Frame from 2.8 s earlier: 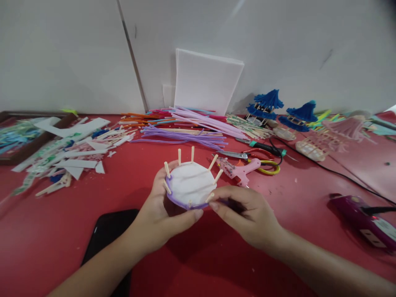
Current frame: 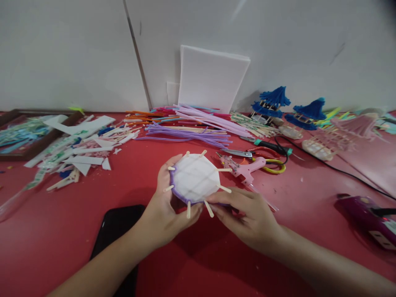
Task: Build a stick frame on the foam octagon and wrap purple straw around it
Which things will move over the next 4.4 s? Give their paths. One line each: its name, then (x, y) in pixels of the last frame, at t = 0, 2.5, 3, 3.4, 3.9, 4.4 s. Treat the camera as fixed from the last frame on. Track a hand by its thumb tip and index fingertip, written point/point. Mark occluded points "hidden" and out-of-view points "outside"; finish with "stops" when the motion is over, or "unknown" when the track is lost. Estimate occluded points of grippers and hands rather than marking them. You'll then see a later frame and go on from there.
right hand: (217, 206)/(205, 203) (206, 205)/(211, 213) (208, 210)/(210, 214) (207, 203)/(212, 210) (206, 204)/(214, 206) (208, 204)/(213, 207)

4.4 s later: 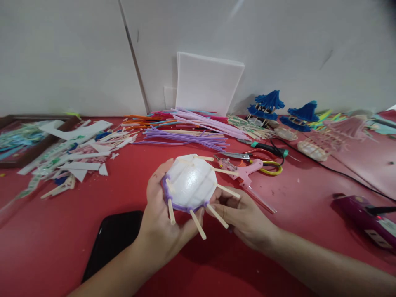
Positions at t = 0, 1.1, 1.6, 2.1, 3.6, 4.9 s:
white foam octagon with wooden sticks: (191, 181) (194, 183) (197, 184) (191, 179) (195, 189) (198, 182)
purple straw: (187, 210) (191, 211) (191, 212) (192, 205) (198, 214) (202, 206)
right hand: (207, 208)/(212, 210) (209, 202)/(211, 207) (208, 207)/(214, 213) (210, 210)/(214, 209) (219, 204)/(213, 199) (227, 194)/(215, 195)

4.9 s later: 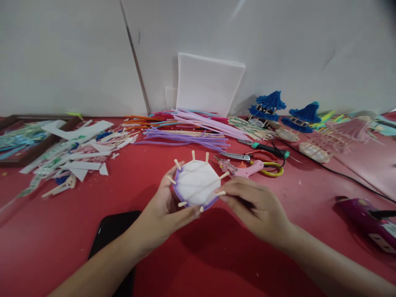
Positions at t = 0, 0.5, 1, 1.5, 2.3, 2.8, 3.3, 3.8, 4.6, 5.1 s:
white foam octagon with wooden sticks: (197, 183) (189, 177) (182, 171) (176, 168) stops
purple straw: (201, 207) (204, 198) (201, 213) (199, 208) stops
pink hot glue gun: (242, 172) (242, 172) (242, 172) (241, 172) (244, 200) (245, 201) (246, 198) (248, 193) (250, 190) (251, 187)
left hand: (203, 205)/(182, 162) (201, 198)/(177, 165) (192, 189)/(169, 161) (188, 185)/(165, 158) stops
right hand: (226, 196)/(214, 196) (223, 197)/(220, 199) (235, 191)/(222, 186) (251, 174)/(238, 164) (239, 197)/(232, 193) (243, 197)/(237, 196) (244, 197)/(240, 196) (243, 192)/(242, 195) (246, 189)/(245, 193) (247, 187)/(249, 192)

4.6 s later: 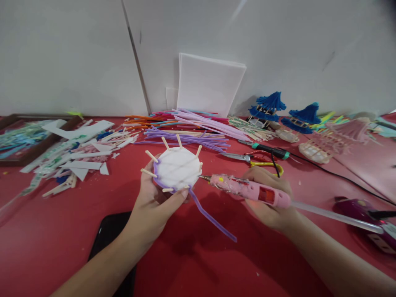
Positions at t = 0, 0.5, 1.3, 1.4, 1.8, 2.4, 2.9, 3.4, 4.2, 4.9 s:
white foam octagon with wooden sticks: (178, 167) (178, 168) (181, 170) (179, 169) (178, 169) (179, 168) (176, 171) (170, 169) (172, 170) (180, 173)
purple straw: (200, 208) (200, 208) (200, 214) (199, 212) (200, 210) (200, 211) (194, 206) (190, 197) (192, 202) (196, 203)
pink hot glue gun: (250, 190) (251, 187) (272, 159) (278, 153) (243, 178) (246, 171) stops
left hand: (190, 187)/(166, 157) (189, 186)/(164, 156) (191, 190)/(167, 158) (189, 187)/(165, 157) (188, 187)/(166, 157) (189, 188)/(167, 159) (186, 187)/(167, 165) (182, 180)/(163, 167) (182, 184)/(164, 168) (191, 190)/(169, 165)
right hand: (246, 189)/(245, 193) (248, 187)/(249, 192) (259, 169)/(255, 163) (262, 162)/(260, 155) (263, 178)/(241, 169) (225, 185)/(223, 185) (203, 97)/(192, 90) (218, 182)/(218, 183) (160, 102)/(148, 98) (204, 218)/(207, 211)

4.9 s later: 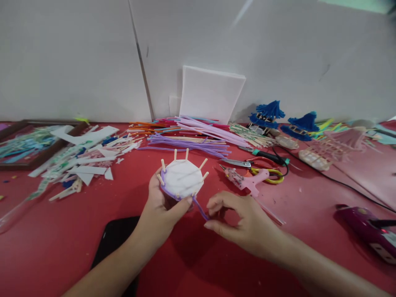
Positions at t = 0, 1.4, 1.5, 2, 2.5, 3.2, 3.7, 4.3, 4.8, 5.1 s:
white foam octagon with wooden sticks: (183, 178) (194, 184) (194, 183) (195, 185) (197, 189) (196, 185) (197, 187) (191, 185) (187, 183) (185, 183)
purple straw: (199, 208) (200, 206) (201, 206) (201, 207) (204, 211) (197, 208) (196, 210) (188, 207) (180, 205) (179, 207)
left hand: (195, 195)/(173, 170) (204, 211)/(182, 171) (204, 211)/(182, 170) (206, 214)/(184, 171) (202, 215)/(188, 171) (203, 208)/(182, 164) (204, 213)/(183, 164) (202, 204)/(176, 165) (197, 201)/(173, 166) (197, 199)/(175, 166)
right hand: (207, 223)/(210, 217) (220, 198)/(217, 199) (220, 198)/(217, 198) (220, 196)/(216, 196) (220, 204)/(215, 199) (213, 207)/(205, 203) (214, 210)/(206, 206) (208, 208)/(201, 206) (204, 205)/(196, 204) (202, 206)/(195, 205)

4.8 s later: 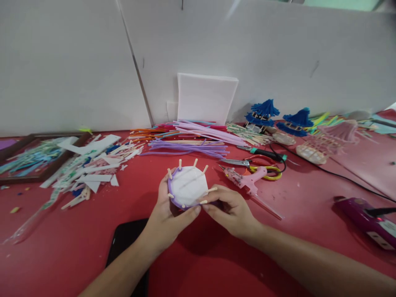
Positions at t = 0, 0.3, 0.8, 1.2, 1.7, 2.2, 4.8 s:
white foam octagon with wooden sticks: (189, 186) (187, 186) (185, 188) (183, 184) (181, 184) (181, 184) (197, 195)
purple straw: (184, 207) (183, 209) (183, 209) (196, 200) (184, 205) (202, 203) (193, 217)
left hand: (198, 202)/(175, 171) (198, 201)/(176, 171) (196, 200)/(174, 173) (194, 197)/(172, 171) (193, 197)/(169, 168) (187, 199)/(167, 168) unknown
right hand: (206, 206)/(198, 205) (204, 207)/(197, 207) (206, 207)/(198, 203) (211, 196)/(210, 196) (208, 202)/(211, 209) (216, 213)/(218, 220) (204, 209)/(215, 217)

